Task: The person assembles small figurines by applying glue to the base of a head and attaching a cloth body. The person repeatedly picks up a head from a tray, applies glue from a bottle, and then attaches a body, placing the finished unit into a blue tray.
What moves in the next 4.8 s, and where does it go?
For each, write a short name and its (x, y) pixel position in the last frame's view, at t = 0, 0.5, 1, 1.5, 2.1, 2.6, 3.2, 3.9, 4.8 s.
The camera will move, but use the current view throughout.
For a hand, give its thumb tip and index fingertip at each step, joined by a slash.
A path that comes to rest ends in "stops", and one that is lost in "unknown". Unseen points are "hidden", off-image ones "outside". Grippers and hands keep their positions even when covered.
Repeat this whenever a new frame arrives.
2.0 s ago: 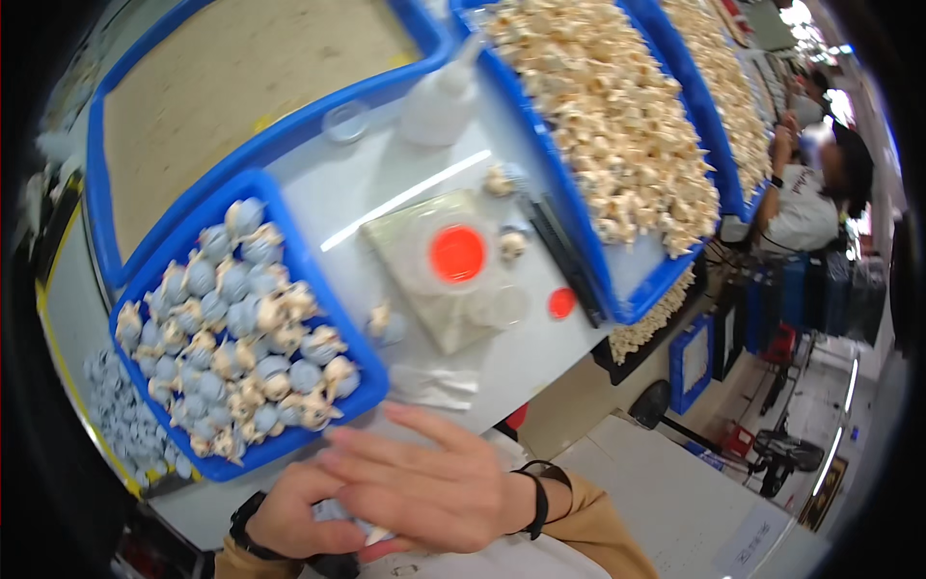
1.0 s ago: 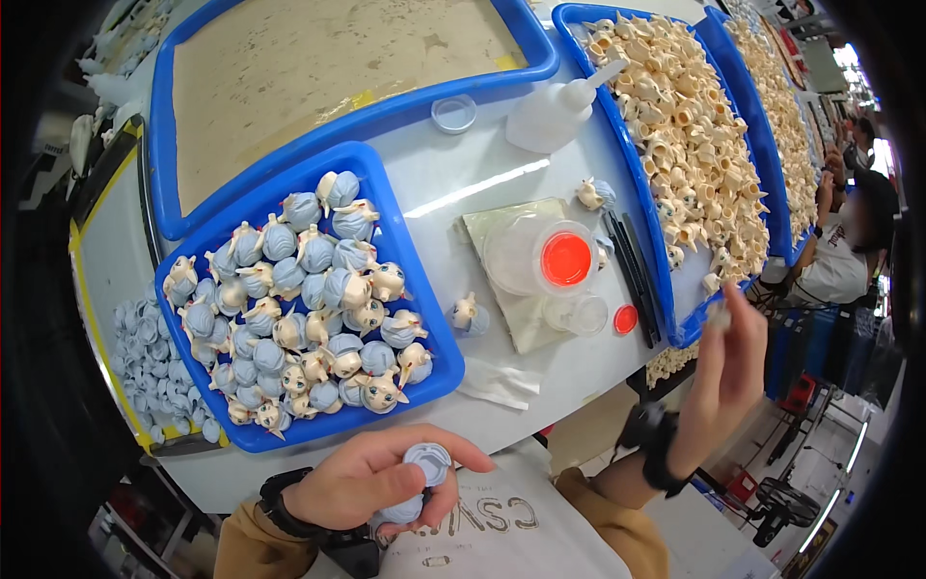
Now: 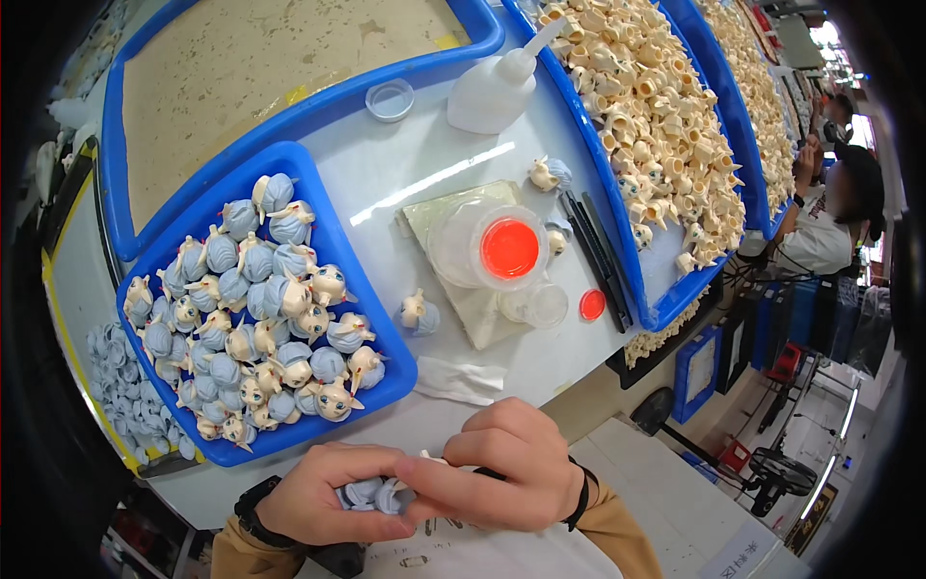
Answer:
bunch of light blue hair pieces: (373, 496) (363, 486) (357, 483) (361, 485) (359, 479) (340, 474) (352, 486) (301, 508) (365, 477)
cream figurine head: (428, 466) (585, 401) (571, 318) (558, 312) (568, 318) (415, 482) (425, 501) (272, 501) hidden
left hand: (422, 538)/(418, 488) (400, 523)/(424, 466) (337, 454)/(413, 435) (366, 501)/(413, 454) (378, 515)/(394, 446) (391, 512)/(395, 451) (409, 513)/(401, 494) (268, 502)/(317, 487) (410, 512)/(423, 460)
right hand: (428, 493)/(413, 464) (558, 422)/(604, 370) (552, 335)/(584, 296) (549, 330)/(567, 284) (562, 338)/(587, 304) (419, 502)/(419, 465) (421, 500)/(413, 460) (475, 525)/(484, 411) (435, 526)/(445, 505)

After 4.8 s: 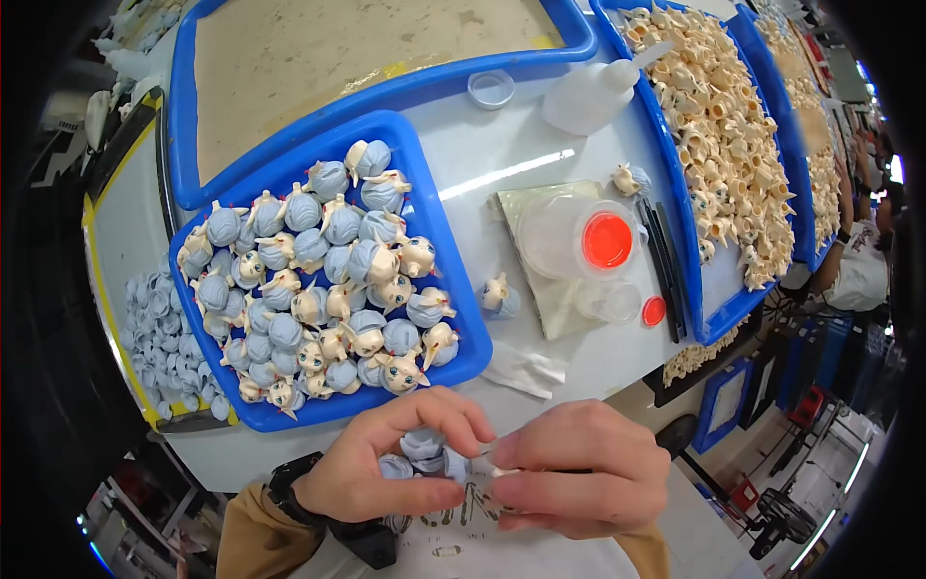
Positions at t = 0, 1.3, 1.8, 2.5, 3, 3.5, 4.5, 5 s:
bunch of light blue hair pieces: (420, 456) (407, 471) (414, 471) (409, 468) (409, 466) (411, 455) (388, 457) (391, 485)
cream figurine head: (503, 472) (481, 467) (663, 401) (625, 310) (633, 321) (637, 318) (462, 477) (438, 502)
left hand: (460, 496)/(482, 443) (447, 502)/(472, 445) (434, 499)/(446, 449) (445, 510)/(456, 457) (444, 511)/(454, 456) (435, 492)/(442, 440) (445, 495)/(452, 402) (452, 525)/(418, 403)
right hand: (486, 511)/(502, 489) (445, 519)/(465, 463) (599, 436)/(648, 391) (614, 335)/(646, 293) (621, 339)/(653, 310) (627, 337)/(655, 304) (451, 493)/(468, 462) (552, 512)/(566, 466)

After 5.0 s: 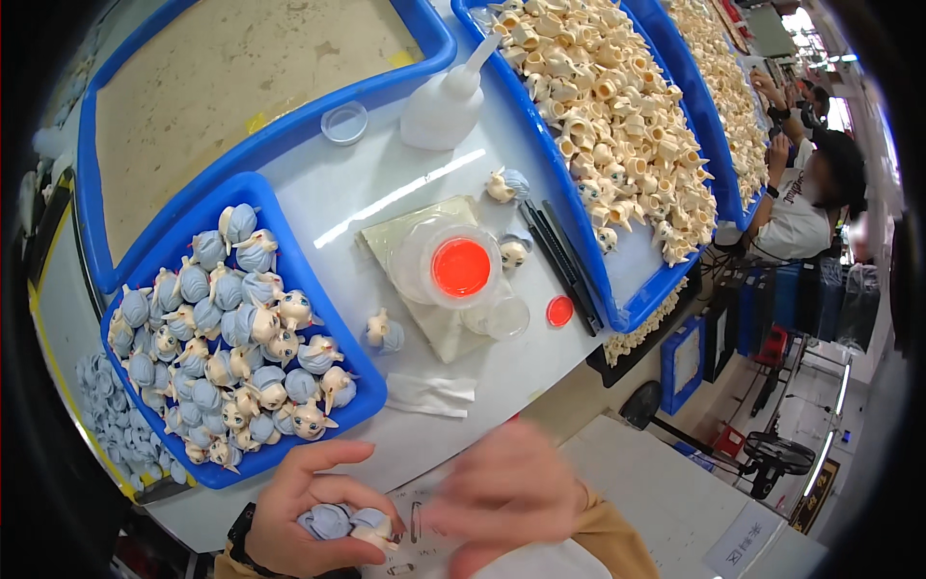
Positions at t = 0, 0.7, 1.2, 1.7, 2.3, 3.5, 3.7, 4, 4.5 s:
bunch of light blue hair pieces: (327, 521) (154, 489) (359, 510) (340, 499) (333, 508) (293, 493) (293, 504) (310, 511) (335, 492)
cream figurine head: hidden hidden hidden (664, 268) (631, 297) (531, 332) (535, 330) (543, 334) (399, 513)
left hand: (390, 553)/(339, 440) (168, 482)/(174, 430) (349, 501)/(383, 468) (357, 514)/(387, 471) (330, 526)/(349, 483) (242, 465)/(322, 472) (235, 476)/(334, 491) (272, 505)/(370, 506) (326, 501)/(398, 470)
right hand: (479, 533)/(479, 491) (622, 244)/(628, 234) (633, 269)/(634, 247) (661, 282)/(678, 258) (626, 322)/(648, 292) (546, 354)/(546, 315) (544, 353)/(552, 315) (546, 353)/(560, 323) (408, 504)/(410, 498)

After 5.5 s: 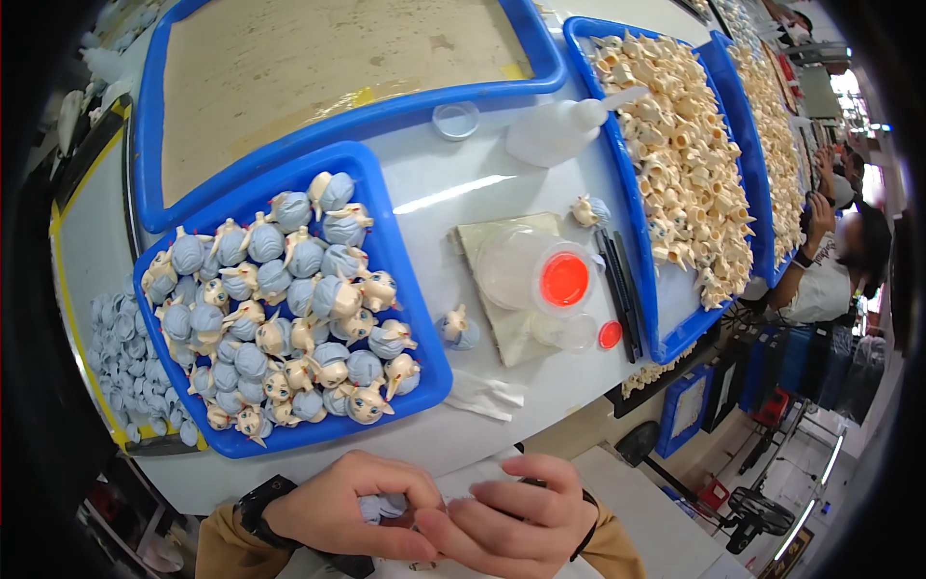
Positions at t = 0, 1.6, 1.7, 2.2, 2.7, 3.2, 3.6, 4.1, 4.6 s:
translucent glue squeeze bottle: (554, 130) (657, 402) stops
bunch of light blue hair pieces: (380, 507) (330, 482) (329, 482) (348, 488) (345, 487) (336, 497) (346, 489) (346, 484) (348, 480)
left hand: (431, 559)/(429, 530) (360, 521)/(396, 451) (358, 520)/(394, 462) (345, 481)/(399, 441) (373, 517)/(383, 484) (290, 493)/(400, 483) (314, 491)/(399, 461) (320, 496)/(368, 454) (325, 494)/(370, 452)
right hand: (446, 536)/(436, 519) (649, 422)/(659, 365) (644, 427)/(655, 369) (653, 431)/(663, 374) stops

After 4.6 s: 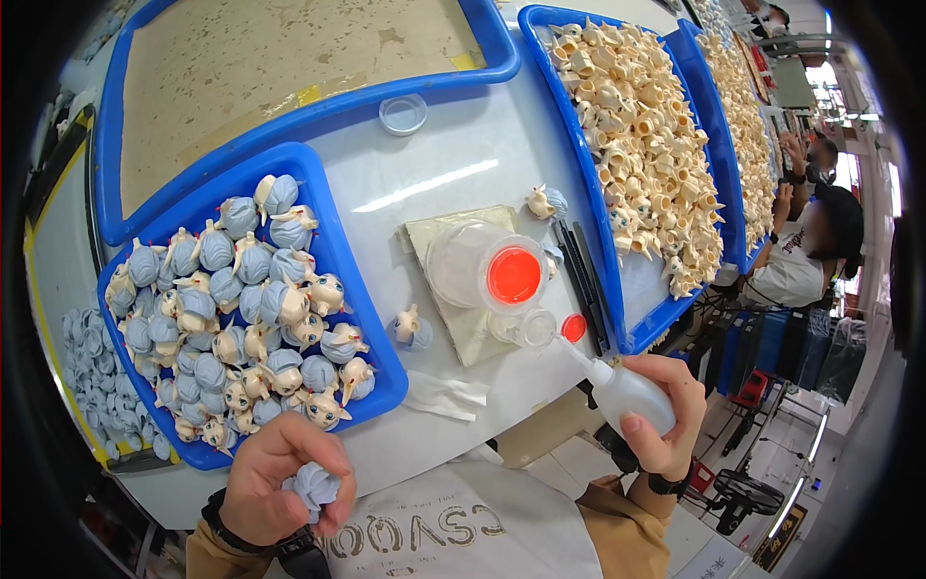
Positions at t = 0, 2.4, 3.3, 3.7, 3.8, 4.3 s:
translucent glue squeeze bottle: (629, 398) (627, 392) (508, 146) stops
bunch of light blue hair pieces: (311, 489) (315, 483) (325, 486) (336, 483) (329, 482) (362, 498)
cream figurine head: hidden hidden hidden (651, 250) (644, 265) (566, 525)
left hand: (288, 504)/(332, 459) (289, 492)/(336, 454) (296, 496)/(347, 459) (311, 496)/(360, 457) (305, 493)/(355, 455) (373, 512)/(405, 475)
right hand: (624, 421)/(633, 362) (622, 416)/(633, 355) (538, 181)/(551, 117) (645, 282)/(659, 245) (641, 280)/(652, 251) (548, 529)/(555, 477)

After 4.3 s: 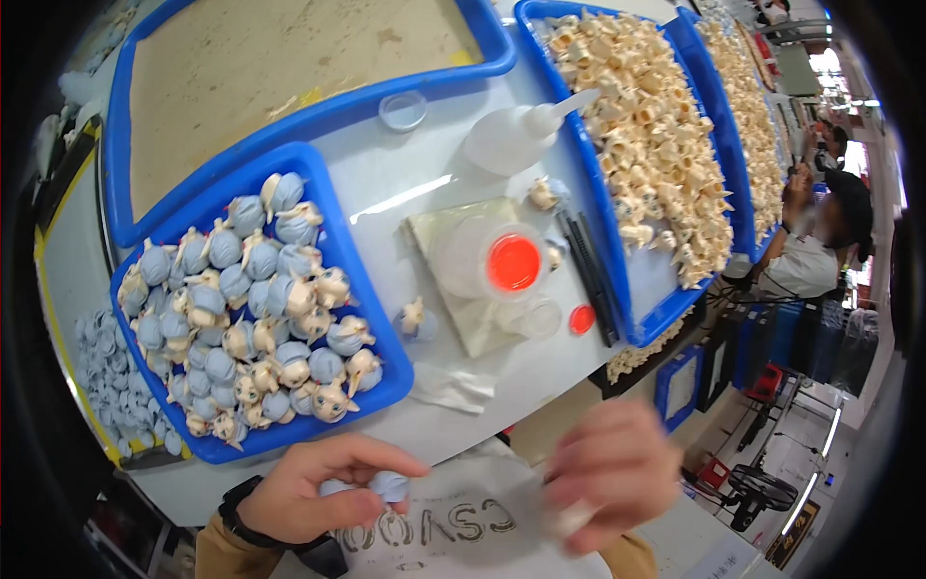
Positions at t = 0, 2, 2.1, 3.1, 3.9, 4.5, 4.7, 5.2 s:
bunch of light blue hair pieces: (369, 489) (352, 495) (352, 495) (345, 485) (320, 485) (339, 481) (334, 484) (236, 471)
cream figurine head: (573, 517) (558, 328) (557, 327) (573, 341) (405, 481) (406, 472) (401, 479) (297, 448)
left hand: (379, 504)/(413, 467) (372, 538)/(407, 480) (373, 538)/(408, 480) (371, 523)/(377, 453) (396, 514)/(368, 400) (405, 491)/(381, 395) (407, 500)/(389, 405) (281, 457)/(286, 397)
right hand: (555, 522)/(563, 468) (552, 350)/(573, 305) (552, 350)/(573, 304) (556, 369)/(584, 340) (400, 503)/(402, 468) (404, 481)/(407, 436) (406, 489)/(407, 443) (450, 539)/(491, 435)

